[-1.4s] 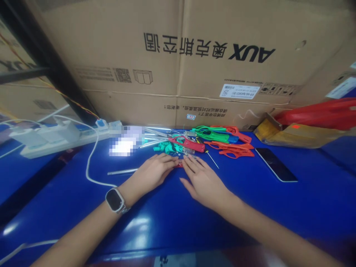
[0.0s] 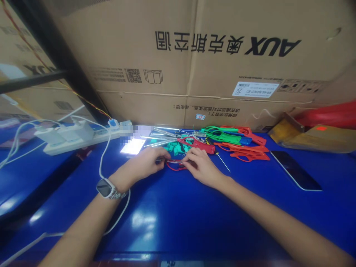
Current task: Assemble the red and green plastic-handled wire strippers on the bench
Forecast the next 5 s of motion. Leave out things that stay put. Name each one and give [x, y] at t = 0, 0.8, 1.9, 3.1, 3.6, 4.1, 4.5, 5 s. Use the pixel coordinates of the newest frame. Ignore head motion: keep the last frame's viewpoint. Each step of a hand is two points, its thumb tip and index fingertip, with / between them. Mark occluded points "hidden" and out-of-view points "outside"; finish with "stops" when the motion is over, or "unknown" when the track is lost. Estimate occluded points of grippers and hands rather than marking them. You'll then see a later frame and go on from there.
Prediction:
left hand: [161, 162]/[170, 161] [165, 160]/[169, 161] [173, 162]/[175, 165] [174, 164]/[171, 169] [173, 164]/[176, 168] [171, 165]/[175, 167] [170, 162]/[172, 165] [166, 166]/[170, 170]

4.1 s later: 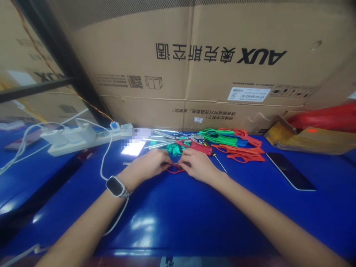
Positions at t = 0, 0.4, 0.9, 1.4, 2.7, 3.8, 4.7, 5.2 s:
red plastic handle body with metal tube: [176, 168] [176, 168] [176, 168] [177, 168] [177, 167] [183, 168] [186, 169] [187, 170]
left hand: [170, 166]/[174, 168] [169, 162]/[171, 165] [166, 166]/[169, 170] [171, 164]/[172, 166] [171, 162]/[173, 166] [177, 166]/[178, 170] [184, 173]/[184, 171] [184, 174]/[185, 171]
right hand: [180, 164]/[179, 166] [179, 164]/[180, 166] [182, 163]/[182, 167] [182, 164]/[182, 167] [183, 163]/[183, 166] [193, 171]/[185, 162] [190, 173]/[185, 169] [190, 170]/[192, 173]

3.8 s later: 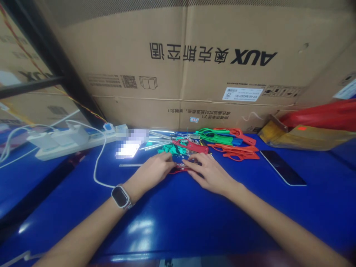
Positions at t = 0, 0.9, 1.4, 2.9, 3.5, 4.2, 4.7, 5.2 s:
red plastic handle body with metal tube: [179, 168] [182, 169] [184, 170] [184, 171] [184, 170] [188, 168] [183, 168] [183, 168]
red plastic handle cover: [193, 146] [193, 146] [193, 146] [193, 146] [193, 146] [192, 147] [190, 138] [185, 158]
left hand: [174, 167]/[175, 170] [180, 174]/[181, 171] [180, 175]/[182, 171] [180, 175]/[183, 174] [181, 175]/[184, 174] [183, 171]/[184, 169] [173, 154]/[173, 144] [174, 156]/[177, 149]
right hand: [190, 171]/[182, 163] [187, 173]/[182, 170] [187, 170]/[189, 173] [187, 170]/[186, 172] [188, 172]/[186, 173] [190, 151]/[190, 142] [192, 144]/[189, 138] unknown

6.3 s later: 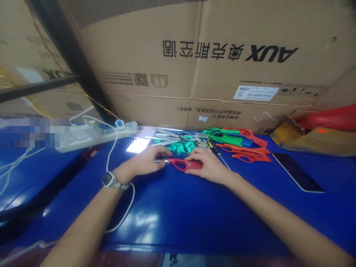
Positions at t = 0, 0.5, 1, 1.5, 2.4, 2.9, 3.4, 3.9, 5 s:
red plastic handle body with metal tube: [182, 166] [183, 169] [182, 167] [183, 168] [192, 165] [195, 160] [196, 142] [195, 151] [169, 144]
red plastic handle cover: [186, 164] [186, 166] [185, 165] [187, 166] [194, 164] [195, 159] [195, 144] [192, 155] hidden
left hand: [165, 162]/[172, 158] [167, 161]/[169, 161] [168, 166]/[176, 161] [183, 176]/[180, 161] [186, 167]/[184, 167] [181, 158]/[181, 154] [186, 136]/[185, 115] [188, 123]/[190, 132] [174, 144]/[170, 151]
right hand: [186, 173]/[185, 162] [185, 173]/[183, 163] [185, 170]/[182, 162] [186, 171]/[185, 166] [191, 169]/[191, 166] [199, 167]/[192, 161] [200, 157]/[195, 149] [191, 165]/[186, 165] [185, 147]/[184, 147]

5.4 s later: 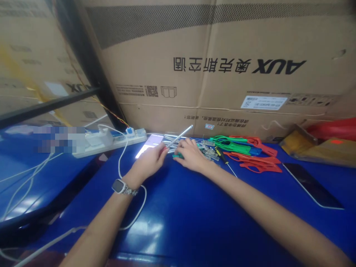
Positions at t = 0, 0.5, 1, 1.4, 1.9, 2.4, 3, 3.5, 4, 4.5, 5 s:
red plastic handle body with metal tube: [163, 152] [163, 168] [164, 171] [163, 170] [171, 169] [176, 172] [175, 175] [210, 173] [197, 163] [198, 176] [205, 174]
red plastic handle cover: hidden hidden hidden hidden hidden hidden hidden [210, 178] [198, 162] [199, 174] [209, 172]
small green plastic collar: [176, 156] [224, 149] [223, 152] [220, 154] [202, 160] [198, 164] [193, 167] hidden hidden hidden [172, 175]
left hand: [168, 150]/[165, 156] [188, 166]/[187, 165] [189, 166]/[187, 167] [189, 167]/[188, 167] [194, 166]/[190, 167] [191, 169]/[193, 156] [192, 170]/[195, 161] [217, 135]/[217, 143] [184, 150]/[187, 167] [202, 159]/[191, 173] [213, 154]/[203, 167]
right hand: [174, 159]/[176, 156] [226, 144]/[218, 148] [218, 150]/[219, 153] [218, 155]/[219, 154] [203, 159]/[203, 159] [197, 156]/[207, 167] [195, 163]/[201, 164] [206, 168]/[205, 159] [207, 165]/[200, 167] [199, 182]/[200, 175] [224, 156]/[224, 154]

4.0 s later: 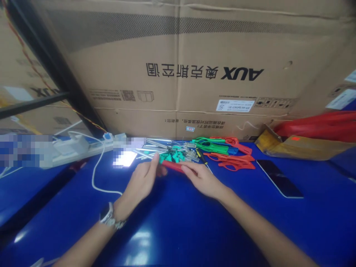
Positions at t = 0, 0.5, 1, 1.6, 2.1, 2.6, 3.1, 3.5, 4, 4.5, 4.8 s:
red plastic handle body with metal tube: [173, 167] [175, 180] [183, 177] [177, 178] [171, 179] [171, 179] [171, 179] [171, 179] [171, 179] [175, 179] [174, 176]
red plastic handle cover: [175, 166] [177, 178] [186, 175] [181, 176] [174, 177] [174, 177] [174, 177] [174, 177] [174, 177] [179, 177] [178, 174]
black and yellow screwdriver: [202, 157] [202, 157] [202, 156] [201, 147] [192, 149] [195, 151] [203, 153] [202, 150] [200, 150] [201, 147] [197, 149]
left hand: [160, 156]/[165, 172] [178, 163]/[168, 178] [189, 157]/[181, 170] [185, 182]/[181, 178] [166, 161]/[167, 163] [169, 164]/[170, 164] [174, 165]/[174, 167] [176, 166]/[175, 170] [176, 167]/[176, 170] [188, 183]/[185, 172] [185, 180]/[184, 173]
right hand: [182, 168]/[178, 170] [177, 185]/[179, 179] [203, 158]/[204, 155] [200, 150]/[203, 153] [184, 151]/[187, 151] [186, 151]/[190, 151] [192, 151]/[196, 152] [191, 152]/[195, 151] [190, 153]/[195, 152] [191, 154]/[197, 152] [187, 156]/[194, 155]

